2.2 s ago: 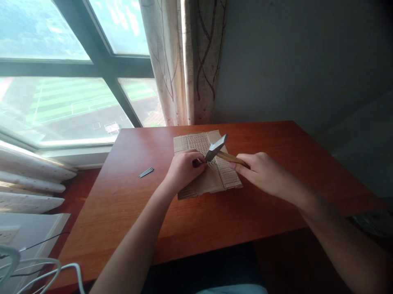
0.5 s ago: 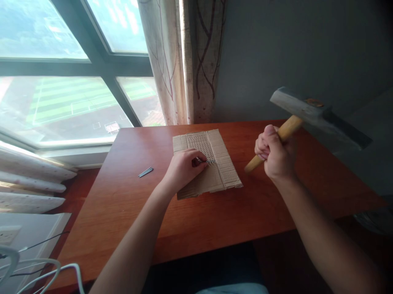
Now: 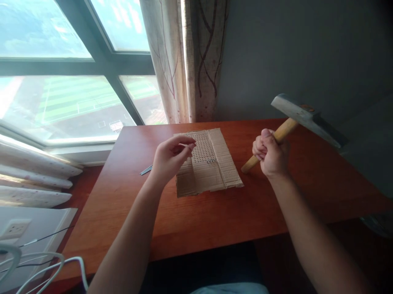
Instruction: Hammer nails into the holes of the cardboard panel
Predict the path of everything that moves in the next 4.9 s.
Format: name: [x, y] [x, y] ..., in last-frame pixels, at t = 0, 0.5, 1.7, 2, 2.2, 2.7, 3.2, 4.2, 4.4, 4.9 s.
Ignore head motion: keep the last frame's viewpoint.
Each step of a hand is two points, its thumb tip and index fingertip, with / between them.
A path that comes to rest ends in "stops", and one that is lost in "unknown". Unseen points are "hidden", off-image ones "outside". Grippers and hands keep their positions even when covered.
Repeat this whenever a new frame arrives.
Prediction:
hammer with wooden handle: [285, 130] [285, 130] [286, 130] [286, 129] [286, 130] [287, 129] [287, 130] [234, 151] [231, 153] [230, 154]
steel nail: [147, 172] [150, 171] [160, 170] [191, 158] [199, 156] [203, 158] stops
left hand: [194, 148]/[195, 145] [152, 170]/[151, 171] [165, 171]/[164, 170] [191, 161]/[191, 160] [199, 158]/[198, 158] [201, 159]/[200, 160] [200, 160]/[201, 161] stops
right hand: [265, 130]/[270, 149] [264, 129]/[269, 150] [267, 130]/[270, 150] [266, 130]/[270, 149] [266, 129]/[271, 149] [266, 130]/[271, 150] [268, 130]/[272, 150] [231, 158]/[247, 166] [227, 158]/[245, 167] [226, 160]/[242, 169]

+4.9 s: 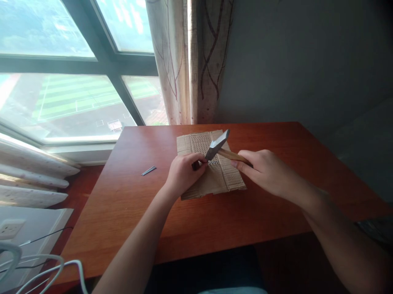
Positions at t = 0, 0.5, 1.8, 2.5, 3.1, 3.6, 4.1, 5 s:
hammer with wooden handle: [235, 157] [235, 162] [288, 136] [283, 128] stops
steel nail: [150, 171] [150, 171] [150, 171] [151, 171] [153, 170] [157, 174] [183, 157] [202, 160]
left hand: [203, 165]/[205, 166] [203, 166]/[203, 156] [202, 166]/[205, 160] [166, 158]/[167, 158] [152, 171]/[150, 173] [158, 175]/[155, 178] [186, 159]/[182, 158] [201, 163]/[202, 163]
right hand: [231, 163]/[246, 172] [231, 165]/[244, 174] [272, 130]/[271, 149] [266, 126]/[268, 146] stops

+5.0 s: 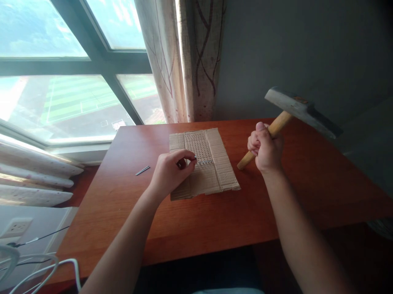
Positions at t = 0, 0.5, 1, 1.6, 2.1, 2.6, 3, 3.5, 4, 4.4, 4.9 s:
hammer with wooden handle: [278, 124] [279, 124] [260, 134] [227, 151] [222, 157] [224, 158] [223, 161] [224, 162] [273, 124] [276, 130] [278, 130]
left hand: [193, 162]/[193, 163] [193, 162]/[194, 163] [193, 164]/[194, 164] [192, 164]/[195, 164] [193, 164]/[195, 165] [193, 165]/[194, 165] [193, 167]/[193, 156] [192, 167]/[193, 158] [193, 166]/[195, 162] [193, 167]/[195, 164] [149, 165]/[148, 164]
right hand: [258, 123]/[264, 143] [261, 123]/[264, 143] [244, 134]/[253, 153] [218, 158]/[238, 167] [218, 162]/[237, 172] [218, 164]/[235, 173] [217, 166]/[233, 175] [217, 167]/[233, 175] [261, 123]/[262, 146] [262, 129]/[263, 148] [264, 129]/[264, 149]

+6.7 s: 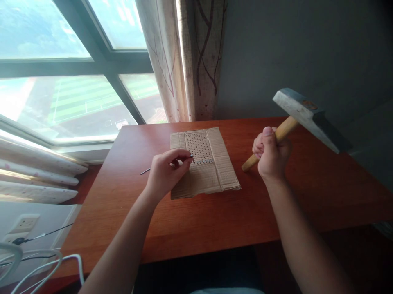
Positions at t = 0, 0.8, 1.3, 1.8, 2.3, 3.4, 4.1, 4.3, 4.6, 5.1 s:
hammer with wooden handle: [285, 128] [285, 129] [242, 147] [226, 147] [218, 156] [219, 161] [221, 161] [237, 145] [276, 124] [289, 126]
steel nail: [190, 157] [192, 160] [193, 160] [194, 160] [194, 162] stops
steel nail: [146, 171] [146, 171] [146, 171] [146, 171] [146, 171] [146, 171] [146, 171] [146, 171] [146, 171] [157, 166]
left hand: [191, 161]/[190, 159] [192, 162]/[192, 161] [192, 162]/[193, 162] [192, 162]/[193, 162] [192, 163]/[194, 163] [191, 165]/[190, 155] [191, 165]/[191, 155] [191, 166]/[192, 155] [186, 163]/[189, 157] [154, 161]/[154, 159]
right hand: [269, 127]/[269, 148] [267, 127]/[269, 148] [231, 151]/[244, 161] [216, 156]/[239, 165] [212, 163]/[233, 172] [213, 166]/[230, 175] [213, 165]/[229, 174] [225, 151]/[238, 160] [260, 124]/[262, 147] [275, 123]/[273, 147]

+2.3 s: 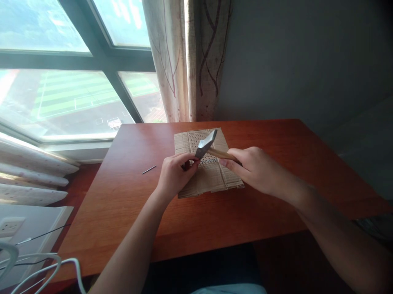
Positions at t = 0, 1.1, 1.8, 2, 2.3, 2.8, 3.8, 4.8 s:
hammer with wooden handle: [225, 155] [225, 161] [227, 160] [243, 145] [281, 126] [291, 129] stops
steel nail: [149, 170] [149, 170] [149, 170] [149, 170] [149, 170] [162, 165] [192, 155] [197, 160]
left hand: [197, 163]/[199, 162] [195, 164]/[195, 154] [196, 164]/[195, 155] [195, 165]/[197, 155] [192, 162]/[194, 156] [157, 160]/[156, 158] [193, 159]/[191, 157] [194, 163]/[197, 164]
right hand: [220, 162]/[239, 171] [219, 165]/[235, 174] [219, 164]/[234, 172] [232, 151]/[244, 160] [266, 126]/[266, 148] [279, 126]/[275, 148] [275, 127]/[272, 147] [275, 126]/[273, 148]

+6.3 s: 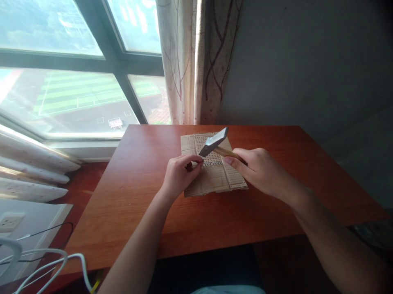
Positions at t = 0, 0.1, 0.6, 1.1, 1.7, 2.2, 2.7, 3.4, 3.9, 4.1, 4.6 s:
hammer with wooden handle: [231, 154] [230, 157] [231, 159] [230, 164] [229, 165] [237, 160] [244, 157] [251, 162] [249, 162] stops
right hand: [224, 160]/[240, 170] [224, 161]/[240, 172] [224, 164]/[237, 174] [222, 165]/[235, 175] [222, 168]/[236, 177] [232, 165]/[249, 175] [239, 161]/[248, 170] [243, 157]/[245, 156] [240, 155]/[241, 153] stops

